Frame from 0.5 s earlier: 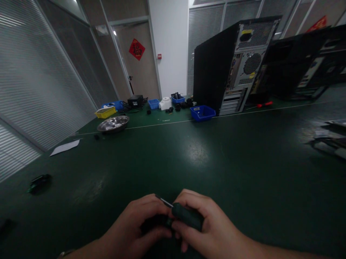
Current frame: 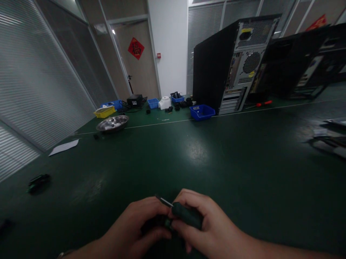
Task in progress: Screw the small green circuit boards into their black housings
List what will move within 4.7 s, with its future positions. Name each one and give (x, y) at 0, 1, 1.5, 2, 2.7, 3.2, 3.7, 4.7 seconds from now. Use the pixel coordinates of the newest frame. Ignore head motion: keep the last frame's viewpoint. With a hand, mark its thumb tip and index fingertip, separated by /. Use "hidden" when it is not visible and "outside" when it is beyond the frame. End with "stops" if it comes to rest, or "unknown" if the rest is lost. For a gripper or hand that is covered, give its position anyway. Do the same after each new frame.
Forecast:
green-handled screwdriver: (183, 212) (186, 207) (186, 208) (185, 209) (184, 204) (182, 207) (182, 212) (181, 213)
small black housing: (162, 222) (91, 152) (93, 153) (95, 154) (148, 190) (150, 197) (151, 202) (151, 199)
small green circuit board: (168, 223) hidden hidden hidden (147, 190) (150, 198) stops
left hand: (169, 233)/(178, 222) (91, 150)/(94, 150) unknown
right hand: (172, 228)/(172, 225) (174, 221)/(169, 216) (173, 223)/(166, 216) (174, 224)/(167, 219) (176, 211)/(166, 196) (175, 213)/(163, 199) (176, 221)/(162, 206) (177, 221)/(162, 208)

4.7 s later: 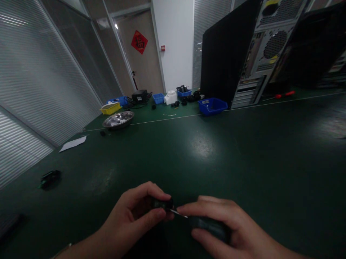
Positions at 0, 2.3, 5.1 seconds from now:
small black housing: (163, 204) (160, 197) (159, 189)
small green circuit board: (159, 204) (155, 195) (157, 193)
left hand: (165, 211)/(168, 202) (161, 201)/(165, 195) (162, 197)/(170, 184)

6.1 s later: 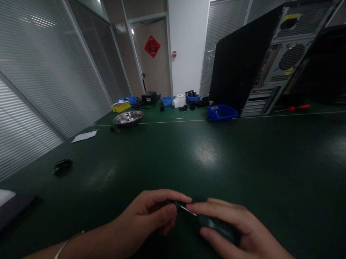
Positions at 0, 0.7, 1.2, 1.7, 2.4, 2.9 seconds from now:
small black housing: (173, 206) (171, 196) (116, 140) (81, 144) (170, 179) (171, 193)
left hand: (180, 206)/(192, 203) (179, 205)/(182, 194) (117, 144)/(118, 139) (83, 137)/(86, 136) (168, 177)/(172, 174) (175, 194)/(182, 190)

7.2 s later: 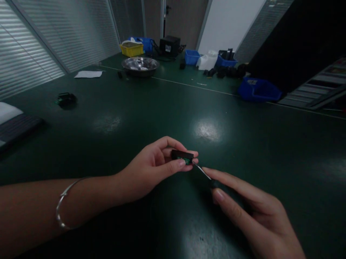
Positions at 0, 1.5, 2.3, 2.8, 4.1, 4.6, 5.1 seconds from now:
green-handled screwdriver: (219, 187) (218, 191) (225, 175) (223, 176) (231, 225) (237, 233) (239, 222)
small black housing: (182, 156) (182, 163) (181, 170) (187, 202) (194, 181) (201, 207) (200, 201)
small green circuit board: (184, 161) (181, 162) (185, 172) (205, 217) hidden (213, 215) (208, 212)
left hand: (187, 163)/(189, 154) (190, 166)/(200, 165) (192, 184)/(193, 175) (194, 218)/(193, 205) (198, 184)/(209, 169) (210, 212)/(209, 194) (208, 218)/(203, 189)
right hand: (210, 192)/(200, 172) (209, 194)/(197, 175) (221, 182)/(214, 164) (218, 181)/(211, 166) (218, 220)/(212, 222) (221, 219)/(221, 227) (211, 219)/(219, 215)

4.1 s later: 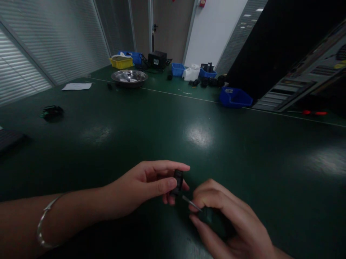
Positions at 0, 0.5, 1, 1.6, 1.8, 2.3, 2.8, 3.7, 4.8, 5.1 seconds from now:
green-handled screwdriver: (208, 217) (213, 222) (214, 212) (213, 210) (211, 207) (213, 205) (207, 201) (210, 196) (204, 215) (210, 196)
small black housing: (178, 182) (184, 204) (183, 199) (183, 197) (183, 198) (184, 204) (184, 210) (184, 198) (178, 192) (126, 105)
small green circuit board: hidden (195, 211) (190, 208) (189, 206) (187, 188) (190, 194) (191, 195) (192, 196) hidden hidden
left hand: (181, 184)/(192, 170) (189, 206)/(192, 192) (189, 213)/(187, 189) (188, 218)/(185, 190) (187, 217)/(183, 191) (189, 228)/(188, 197) (188, 237)/(195, 207) (186, 219)/(187, 185) (187, 203)/(189, 187) (129, 109)/(129, 102)
right hand: (200, 215)/(192, 215) (203, 214)/(198, 218) (193, 215)/(195, 207) (197, 212)/(195, 202) (195, 210)/(193, 204) (196, 209)/(198, 205) (193, 204)/(193, 199) (193, 204)/(196, 192) (194, 218)/(185, 209) (197, 198)/(194, 190)

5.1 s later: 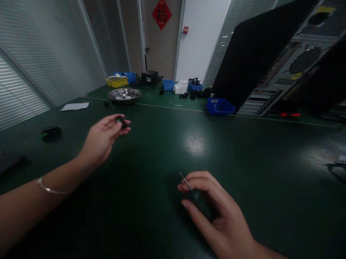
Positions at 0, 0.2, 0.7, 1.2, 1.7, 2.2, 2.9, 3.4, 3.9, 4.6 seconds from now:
green-handled screwdriver: (197, 196) (196, 191) (194, 190) (193, 184) (184, 200) (183, 200) (183, 199) (182, 198) (183, 200) (184, 197)
small black housing: (121, 122) (85, 117) (87, 117) (143, 136) (156, 174) (157, 181) (158, 181) (159, 177) (159, 179) (157, 172)
small green circuit board: hidden hidden hidden hidden (155, 173) (157, 181) (157, 180) (157, 176) (158, 178) (155, 172)
left hand: (124, 125)/(124, 119) (93, 116)/(90, 116) (87, 109)/(90, 108) (141, 136)/(143, 128) (161, 182)/(165, 172) (164, 193)/(167, 181) (165, 190)/(168, 179) (165, 188)/(166, 176) (164, 187)/(167, 176) (160, 180)/(162, 173)
right hand: (187, 200)/(182, 192) (185, 197)/(183, 187) (184, 196)/(182, 186) (182, 189)/(179, 182) (183, 207)/(169, 186) (182, 204)/(167, 186) (181, 203)/(164, 182) (180, 203)/(164, 183) (180, 204)/(163, 183) (181, 201)/(166, 181)

